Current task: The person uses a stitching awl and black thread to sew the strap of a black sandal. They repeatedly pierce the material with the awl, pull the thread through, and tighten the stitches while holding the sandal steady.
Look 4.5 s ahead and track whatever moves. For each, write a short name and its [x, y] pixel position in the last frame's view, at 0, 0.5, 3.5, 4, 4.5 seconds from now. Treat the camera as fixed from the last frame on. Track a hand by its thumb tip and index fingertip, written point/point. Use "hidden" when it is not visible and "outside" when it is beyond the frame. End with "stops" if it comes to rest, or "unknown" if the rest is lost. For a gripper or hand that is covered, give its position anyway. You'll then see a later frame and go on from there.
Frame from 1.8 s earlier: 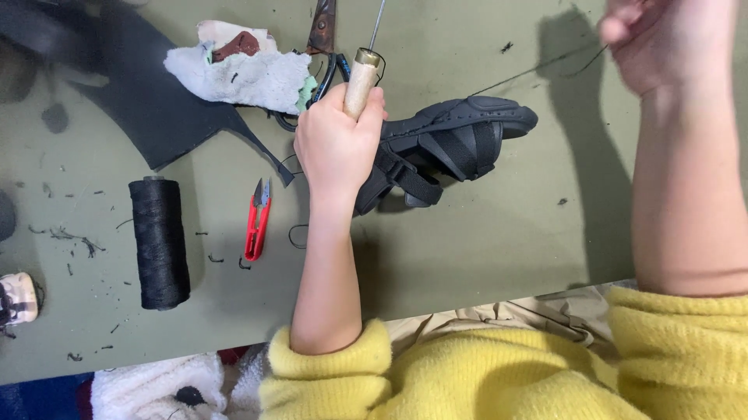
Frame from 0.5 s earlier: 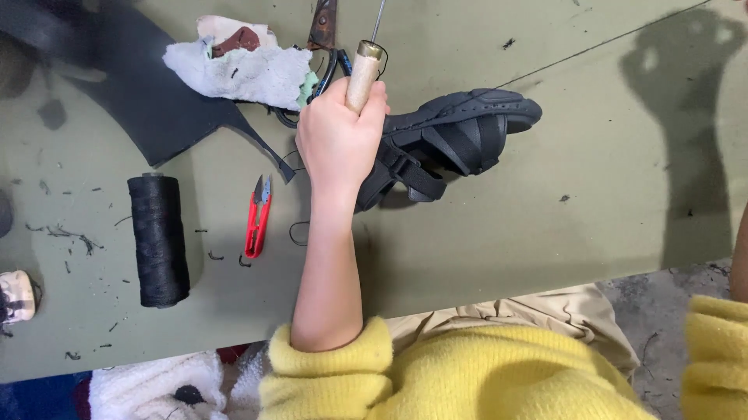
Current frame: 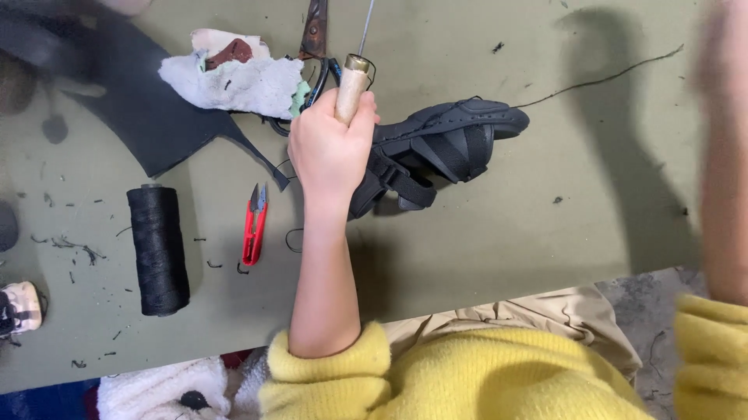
strand of black thread: [584, 84] [492, 99] hidden hidden [569, 71]
right hand: [635, 9]/outside [513, 105]/[505, 92] unknown

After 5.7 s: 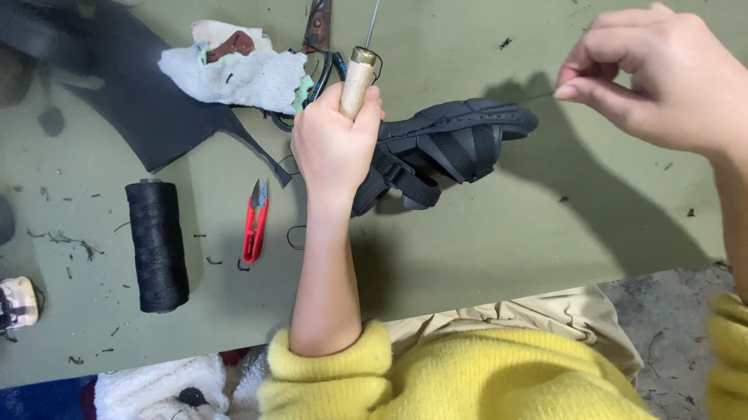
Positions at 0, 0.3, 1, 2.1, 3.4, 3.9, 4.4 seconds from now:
black sandal: [435, 148] [434, 149] [431, 147] [428, 90] outside [478, 44] [487, 29]
wooden-handled stitching awl: [361, 66] [360, 68] [359, 66] [401, 214] hidden [472, 204] [453, 98]
strand of black thread: [540, 97] [580, 97] [587, 83] [650, 63] hidden [485, 178] [509, 166]
left hand: [370, 92]/[370, 119] [370, 93]/[370, 119] [370, 90]/[371, 109] [417, 208]/[439, 188] unknown
right hand: [554, 89]/[572, 91] [631, 87]/[643, 86] [680, 55]/[714, 5] [452, 120]/[495, 16] outside outside outside

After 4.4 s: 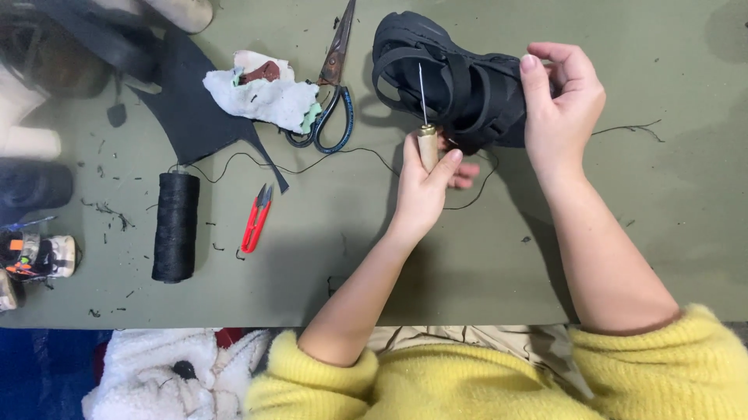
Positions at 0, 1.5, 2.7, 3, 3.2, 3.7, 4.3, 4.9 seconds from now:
black sandal: [456, 84] [442, 99] [449, 168] [446, 170] [446, 170] [448, 172] [436, 115] [451, 93]
wooden-handled stitching awl: [428, 136] [470, 296] [477, 278] [476, 276] [476, 275] [475, 282] [398, 208] [435, 154]
strand of black thread: [473, 201] [472, 185] [314, 174] [310, 175] [311, 176] [311, 176] [343, 182] [341, 182]
left hand: [457, 152]/[442, 144] [471, 267]/[465, 263] [468, 257]/[474, 264] [467, 256]/[473, 263] [467, 259]/[473, 264] [466, 265]/[473, 269] [412, 200]/[416, 184] [429, 157]/[441, 143]
right hand: [530, 57]/[530, 54] [520, 68]/[515, 82] [485, 120]/[494, 123] [485, 120]/[495, 123] [486, 121]/[496, 123] [487, 118]/[495, 123] [518, 71]/[498, 76] [510, 132]/[510, 38]

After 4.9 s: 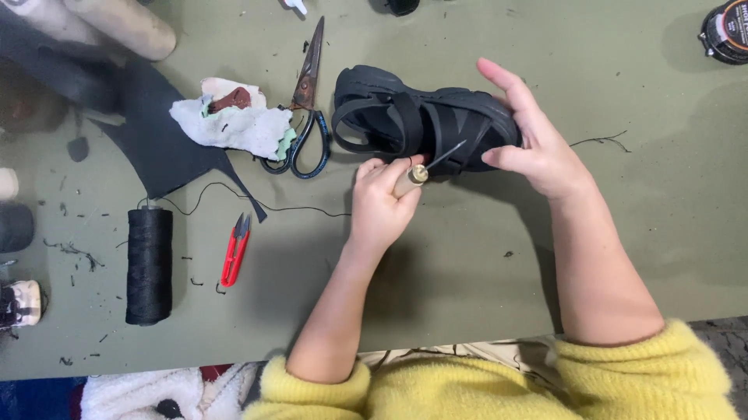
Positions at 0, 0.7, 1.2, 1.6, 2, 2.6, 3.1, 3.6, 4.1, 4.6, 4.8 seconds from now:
black sandal: [427, 120] [421, 128] [419, 130] [426, 132] [412, 169] [413, 169] [406, 172] [402, 168] [400, 170] [415, 196] [415, 203]
wooden-handled stitching awl: [415, 177] [421, 189] [420, 192] [261, 207] [271, 215] [280, 218] [306, 204] [304, 200] [295, 195] [293, 149] [321, 148]
strand of black thread: [321, 211] [317, 211] [314, 210] [332, 212] [284, 186] [285, 188] [312, 173] [510, 148] [561, 116] [556, 121] [556, 121]
left hand: [410, 180]/[421, 166] [411, 184]/[422, 175] [409, 188]/[426, 174] [291, 179]/[265, 154] [307, 197]/[285, 151] [311, 199]/[300, 160] [332, 187]/[323, 148] [332, 183]/[324, 145] [326, 177]/[316, 143] [329, 153]/[324, 138] [342, 156]/[340, 149]
right hand: [489, 157]/[481, 64] [465, 124]/[469, 73] [470, 126]/[466, 87] [478, 134]/[487, 101] [476, 168]/[478, 143] [478, 143]/[483, 117] [487, 143]/[486, 136] [507, 145]/[513, 145] [632, 89]/[640, 92] [485, 158]/[459, 125] [469, 177]/[445, 147]

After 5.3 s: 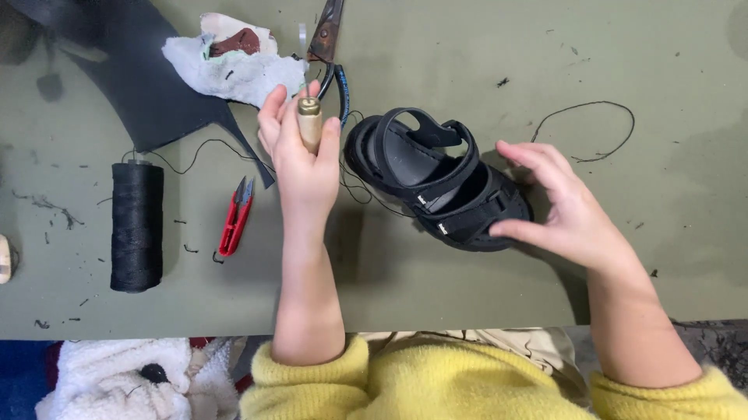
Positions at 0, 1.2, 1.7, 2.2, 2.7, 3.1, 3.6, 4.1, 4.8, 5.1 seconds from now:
black sandal: [438, 181] [435, 180] [447, 171] [450, 177] [445, 166] [436, 168] [437, 165] [436, 167] [436, 165] [433, 172]
wooden-handled stitching awl: [309, 113] [295, 211] [483, 190] [378, 124] [421, 169] [419, 237] [425, 211] [441, 197] [423, 199] [439, 221]
left hand: [333, 124]/[321, 91] [317, 213]/[344, 204] [455, 186]/[468, 181] [382, 137]/[391, 118] [414, 164]/[430, 137] [415, 266]/[405, 236] [413, 231]/[408, 204] [440, 222]/[423, 190] [405, 223]/[406, 192] [423, 247]/[419, 210]
right hand: [494, 230]/[498, 148] [501, 200]/[489, 165] [488, 206]/[487, 169] [492, 194]/[483, 157] [497, 185]/[484, 160] [504, 180]/[487, 157] [502, 174]/[493, 154] [505, 177]/[492, 156] [502, 174]/[490, 155] [542, 190]/[528, 160]

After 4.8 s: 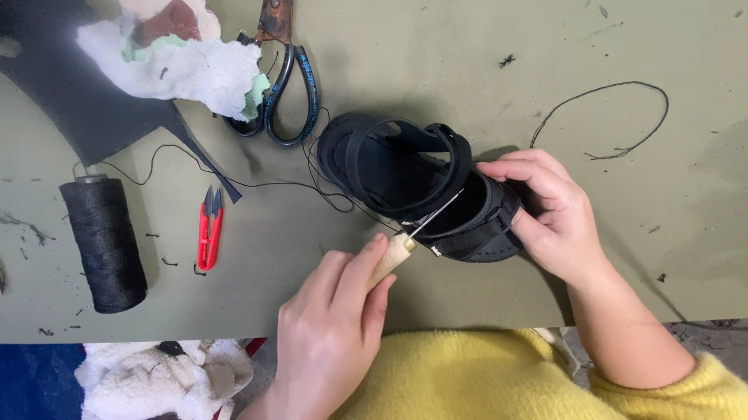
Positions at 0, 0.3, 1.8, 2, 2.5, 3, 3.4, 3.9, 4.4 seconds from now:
wooden-handled stitching awl: [400, 246] [417, 284] [415, 301] [416, 299] [407, 297] [409, 299] [411, 301] [373, 290] [414, 248]
left hand: [380, 273]/[379, 241] [399, 313]/[392, 274] [383, 297]/[390, 300] [380, 294]/[393, 300] [376, 290]/[387, 299] [384, 303]/[388, 291] [394, 321]/[392, 291] [367, 324]/[361, 282] [403, 277]/[397, 245]
right hand: [498, 192]/[485, 170] [543, 225]/[528, 187] [489, 271]/[486, 258] [498, 272]/[485, 264] [501, 276]/[481, 258] [494, 268]/[481, 259] [490, 274]/[481, 259] [503, 255]/[522, 188] [496, 237]/[504, 196]

